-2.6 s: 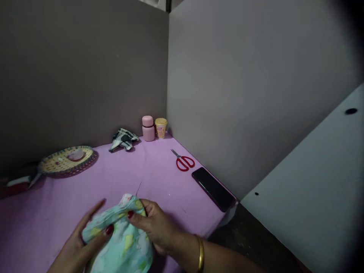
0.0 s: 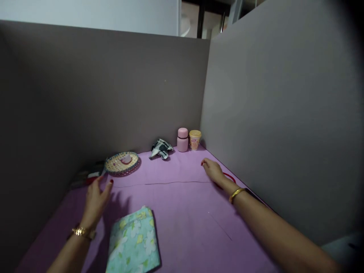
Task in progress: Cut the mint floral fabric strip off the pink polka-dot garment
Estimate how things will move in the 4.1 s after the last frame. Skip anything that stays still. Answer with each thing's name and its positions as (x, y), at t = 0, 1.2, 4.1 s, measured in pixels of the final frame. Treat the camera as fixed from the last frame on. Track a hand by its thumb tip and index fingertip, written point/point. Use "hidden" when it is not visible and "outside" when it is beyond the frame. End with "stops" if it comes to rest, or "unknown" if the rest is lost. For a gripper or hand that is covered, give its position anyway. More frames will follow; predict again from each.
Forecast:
mint floral fabric: (134, 243) (134, 243) (141, 231)
right hand: (200, 165)/(201, 163) (223, 241)/(219, 246) (207, 187)/(203, 186)

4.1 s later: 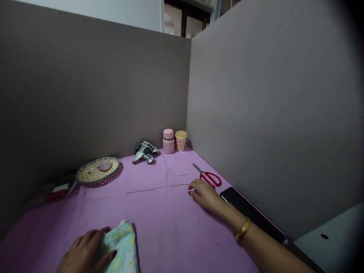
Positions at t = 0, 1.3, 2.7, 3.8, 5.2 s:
mint floral fabric: (121, 249) (146, 268) outside (142, 266) (147, 240)
left hand: (112, 245)/(109, 230) outside (113, 244)/(112, 226) outside (150, 253)/(154, 231)
right hand: (193, 190)/(189, 189) (175, 234)/(164, 232) (174, 223)/(173, 215) (175, 200)/(175, 201) (173, 209)/(166, 197)

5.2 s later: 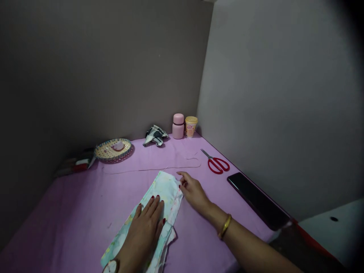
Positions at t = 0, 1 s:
mint floral fabric: (159, 209) (156, 222)
left hand: (162, 218)/(165, 203) (154, 182)/(153, 176)

